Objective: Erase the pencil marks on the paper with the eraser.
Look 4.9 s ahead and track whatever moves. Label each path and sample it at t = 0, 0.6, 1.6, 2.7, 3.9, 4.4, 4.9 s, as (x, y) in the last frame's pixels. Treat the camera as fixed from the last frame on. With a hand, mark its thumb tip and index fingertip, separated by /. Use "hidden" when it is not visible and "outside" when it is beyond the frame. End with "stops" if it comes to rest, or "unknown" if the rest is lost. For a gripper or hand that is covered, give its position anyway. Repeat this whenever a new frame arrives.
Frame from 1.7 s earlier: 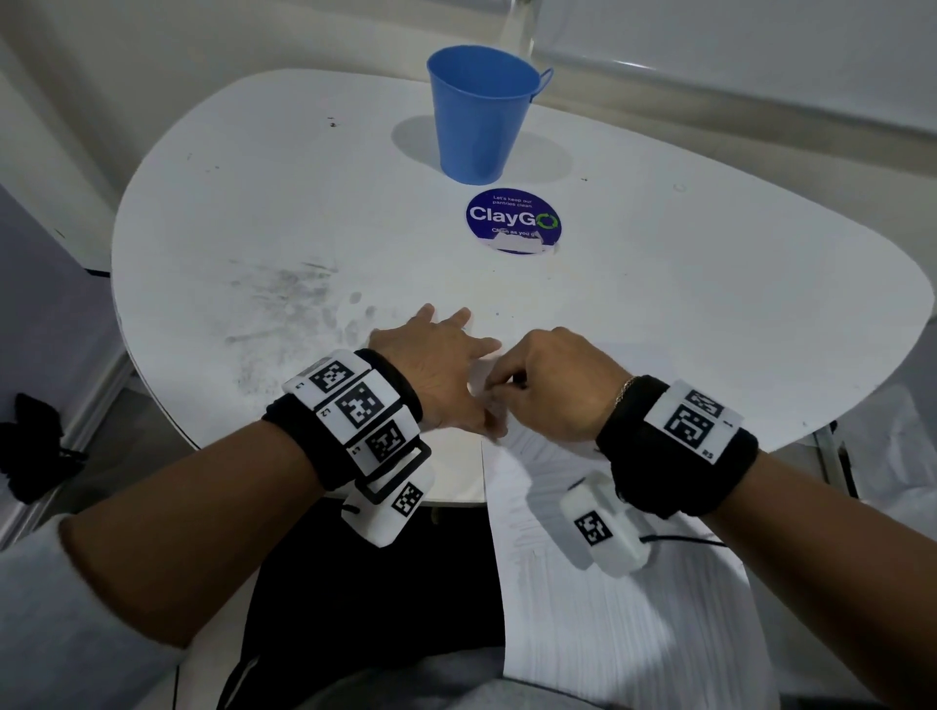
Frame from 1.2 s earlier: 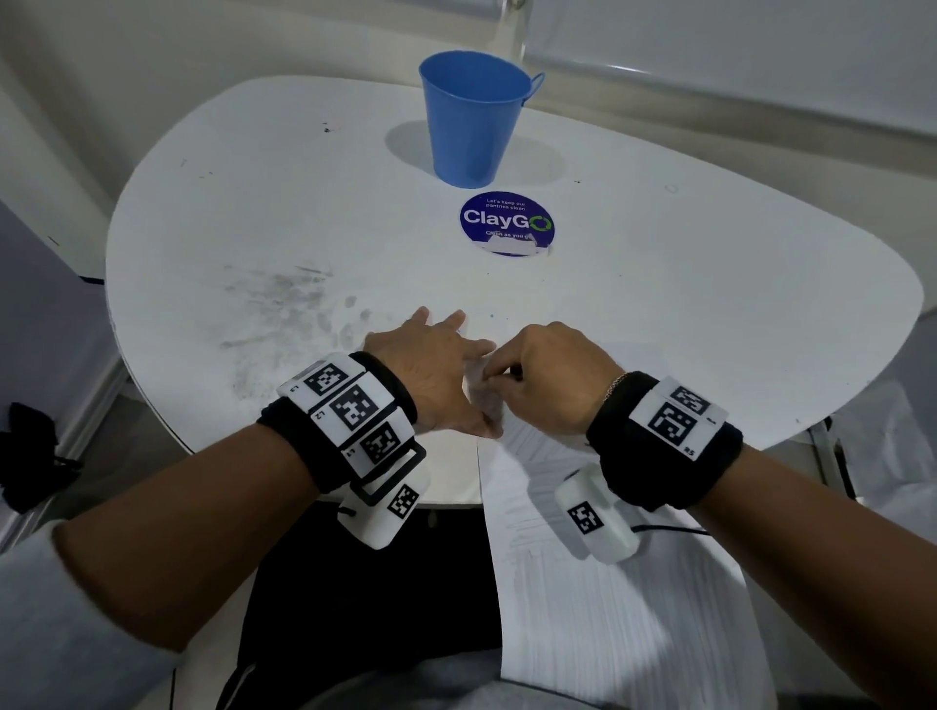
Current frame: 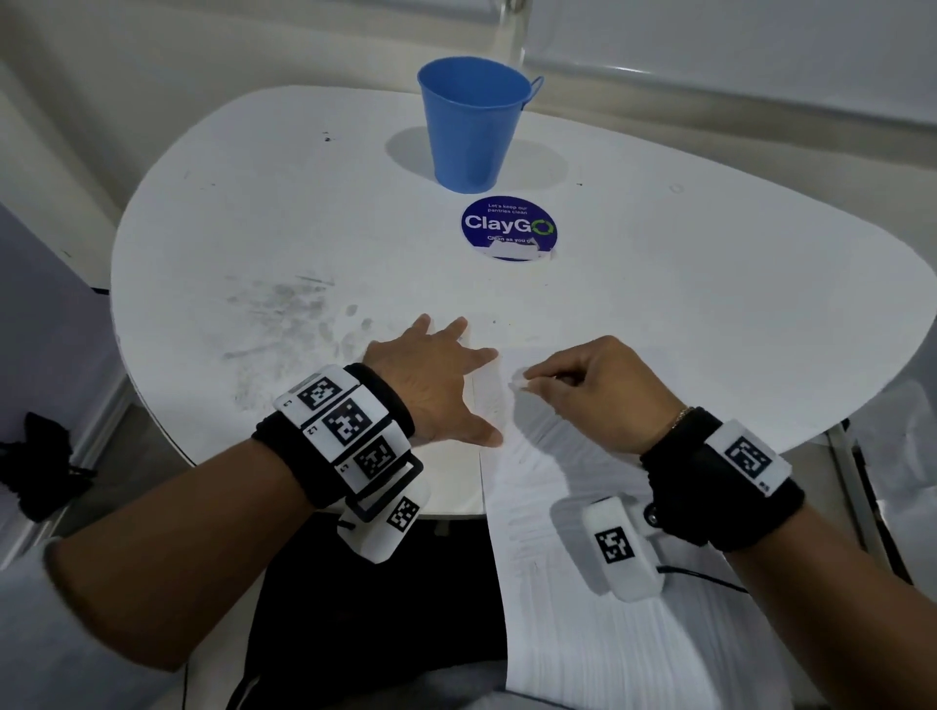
small white eraser: (520, 382) (510, 400) (507, 392) (504, 406) (508, 406) (514, 397) (501, 417)
left hand: (506, 435)/(496, 343) (520, 442)/(501, 349) (519, 443)/(502, 350) (515, 460)/(501, 352) stops
right hand: (531, 377)/(521, 379) (526, 397)/(509, 394) (517, 389)/(502, 392) (512, 406)/(503, 420) (521, 405)/(515, 423) (522, 393)/(511, 401) (511, 409)/(501, 422)

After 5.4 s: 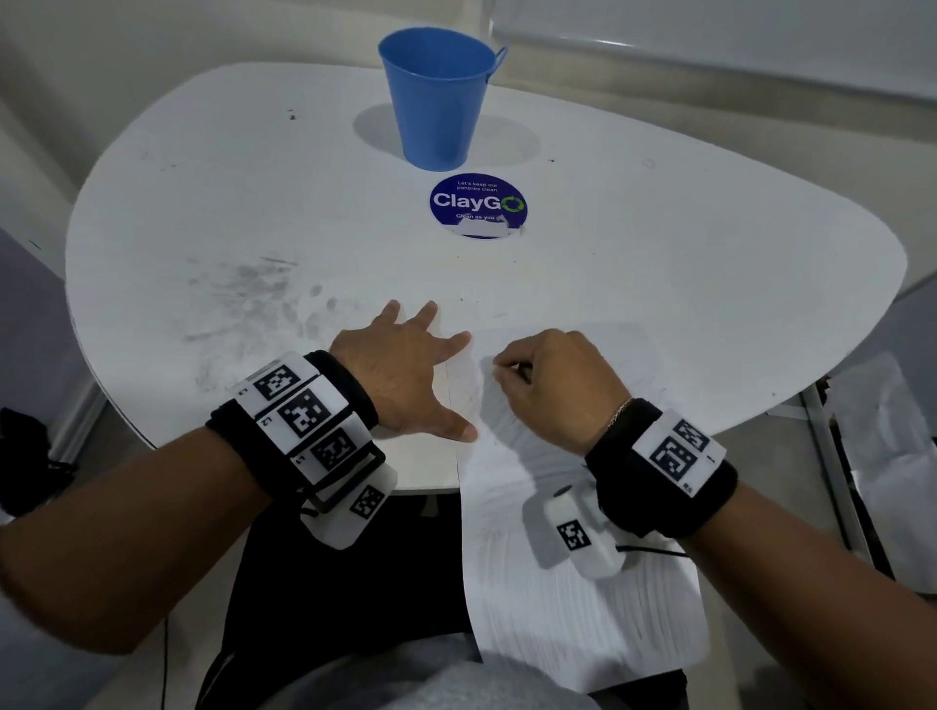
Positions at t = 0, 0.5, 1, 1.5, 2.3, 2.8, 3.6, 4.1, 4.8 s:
small white eraser: (493, 366) (497, 363) (473, 395) (508, 360) (503, 368) (484, 361) (461, 393) (456, 391) (483, 379)
right hand: (492, 362)/(489, 378) (508, 358)/(500, 367) (484, 392)/(479, 411) (517, 353)/(509, 361) (511, 365)/(505, 380) (495, 355)/(484, 368) (475, 383)/(464, 401) (470, 382)/(458, 400) (493, 376)/(483, 388)

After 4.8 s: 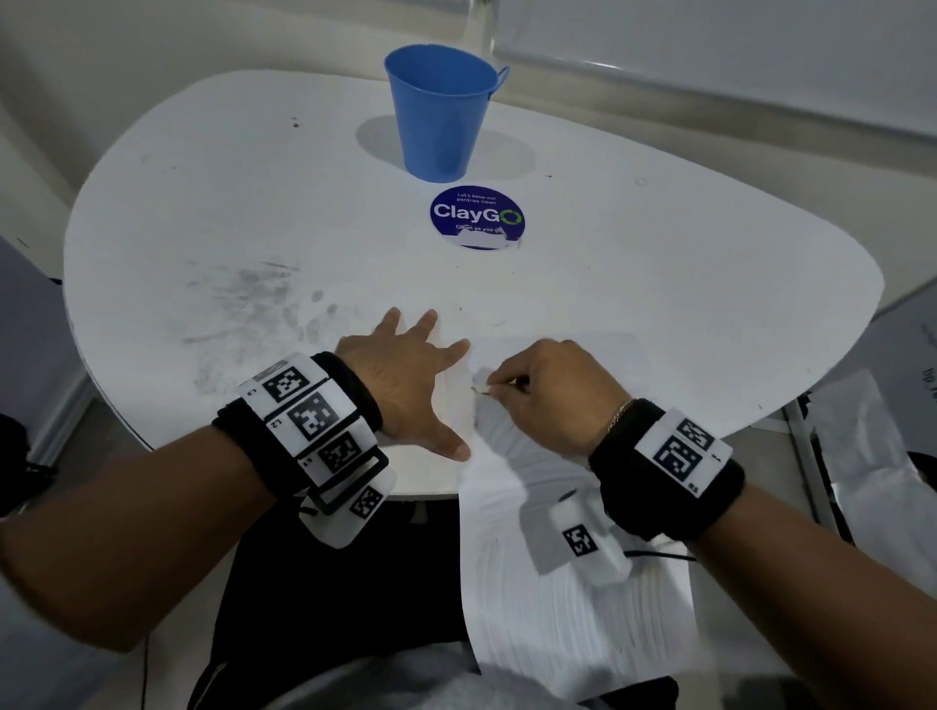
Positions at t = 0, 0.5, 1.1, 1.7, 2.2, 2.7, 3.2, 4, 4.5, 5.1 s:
small white eraser: (482, 386) (471, 400) (471, 404) (460, 432) (459, 429) (502, 393) (483, 386) (466, 392) (484, 368) (484, 367)
right hand: (492, 384)/(481, 395) (478, 393)/(468, 406) (476, 400)/(465, 416) (465, 420)/(457, 436) (472, 415)/(461, 431) (511, 387)/(504, 392) (492, 383)/(482, 381) (473, 387)/(465, 403) (490, 361)/(482, 369) (491, 361)/(482, 371)

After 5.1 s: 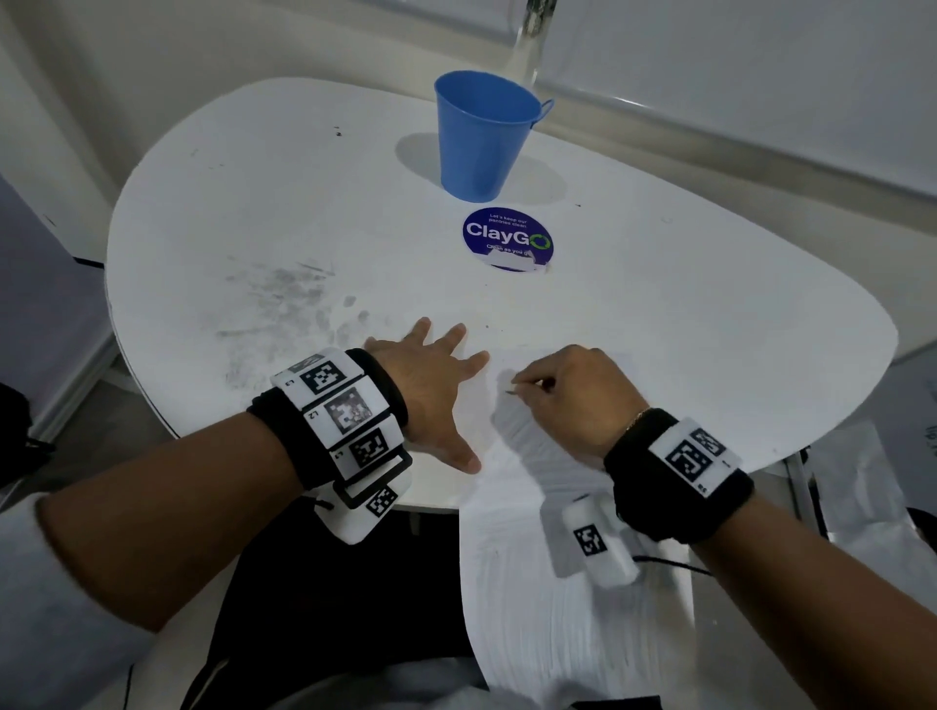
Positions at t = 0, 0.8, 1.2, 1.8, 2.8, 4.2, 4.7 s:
small white eraser: (509, 386) (468, 426) (486, 408) (482, 409) (473, 437) (507, 396) (494, 408)
right hand: (517, 381)/(506, 391) (481, 423)/(470, 437) (495, 401)/(484, 412) (488, 404)/(474, 413) (478, 434)/(467, 449) (521, 390)/(509, 400) (506, 405)/(497, 407)

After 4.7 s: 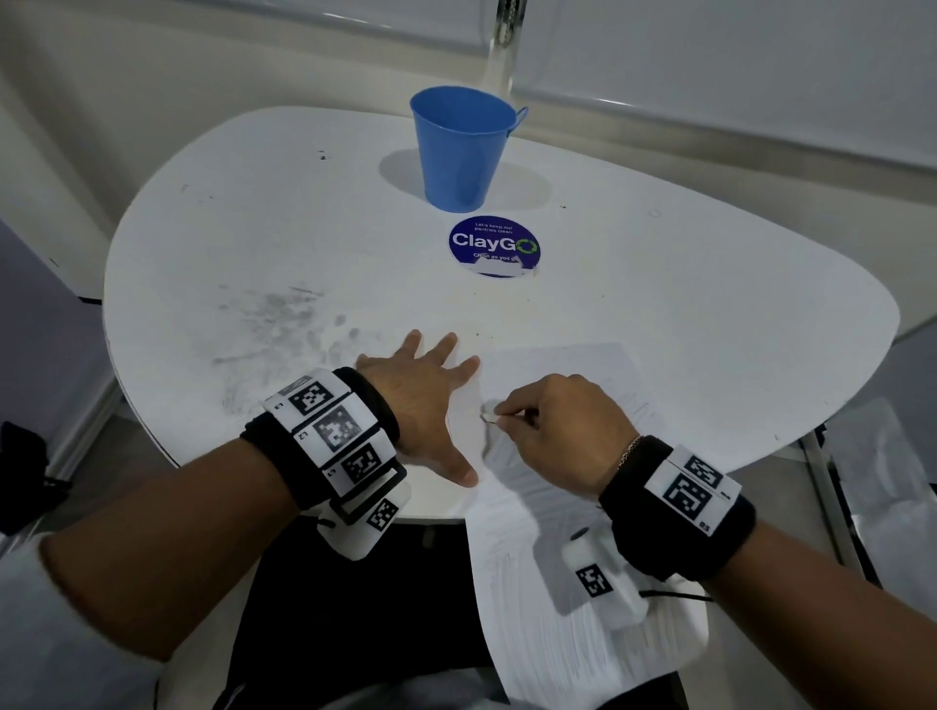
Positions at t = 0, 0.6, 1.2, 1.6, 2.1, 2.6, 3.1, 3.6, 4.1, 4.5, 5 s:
small white eraser: (489, 416) (496, 389) (469, 414) (462, 437) (460, 434) (464, 416) (455, 427) (503, 389) (507, 389) (481, 413) (514, 383)
right hand: (501, 412)/(493, 414) (507, 386)/(499, 396) (480, 411)/(463, 420) (468, 431)/(460, 450) (467, 427)/(461, 449) (474, 407)/(459, 423) (470, 424)/(455, 438) (517, 390)/(503, 386) (517, 385)/(508, 392) (492, 409)/(481, 417) (523, 379)/(512, 388)

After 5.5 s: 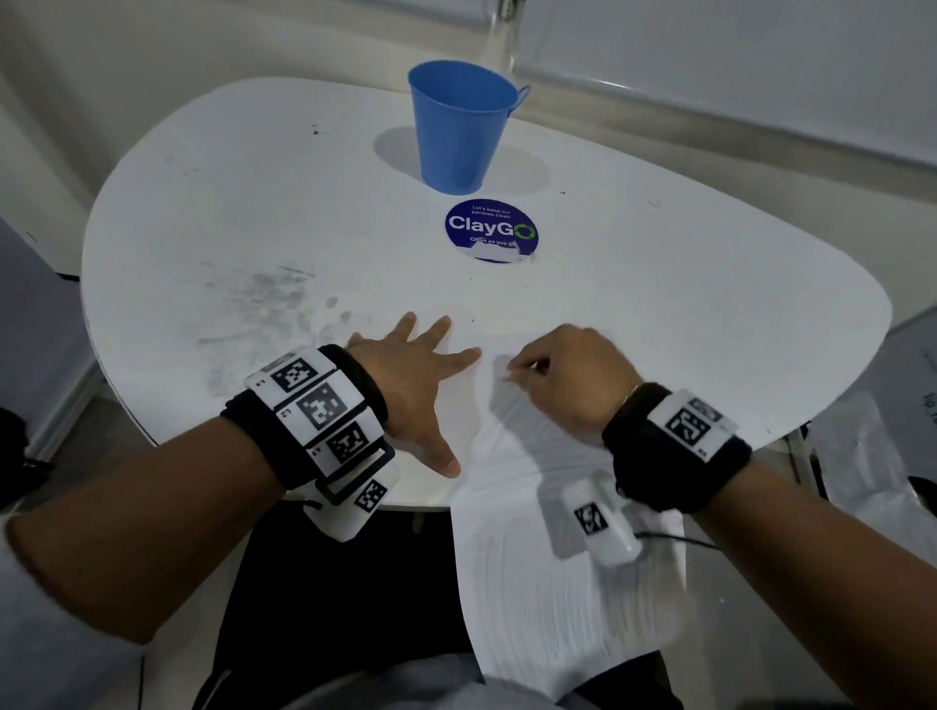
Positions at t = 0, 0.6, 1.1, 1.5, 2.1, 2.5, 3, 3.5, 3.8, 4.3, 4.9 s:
small white eraser: (507, 372) (487, 357) (484, 367) (498, 369) (518, 363) (518, 368) (521, 361) (488, 404) (480, 409) (500, 386) (487, 401)
right hand: (516, 367)/(506, 374) (500, 350)/(488, 359) (494, 361)/(485, 370) (509, 362)/(502, 369) (522, 357)/(515, 359) (526, 363)/(518, 369) (527, 359)/(518, 366) (503, 399)/(491, 408) (493, 401)/(482, 415) (508, 381)/(497, 392) (495, 397)/(484, 408)

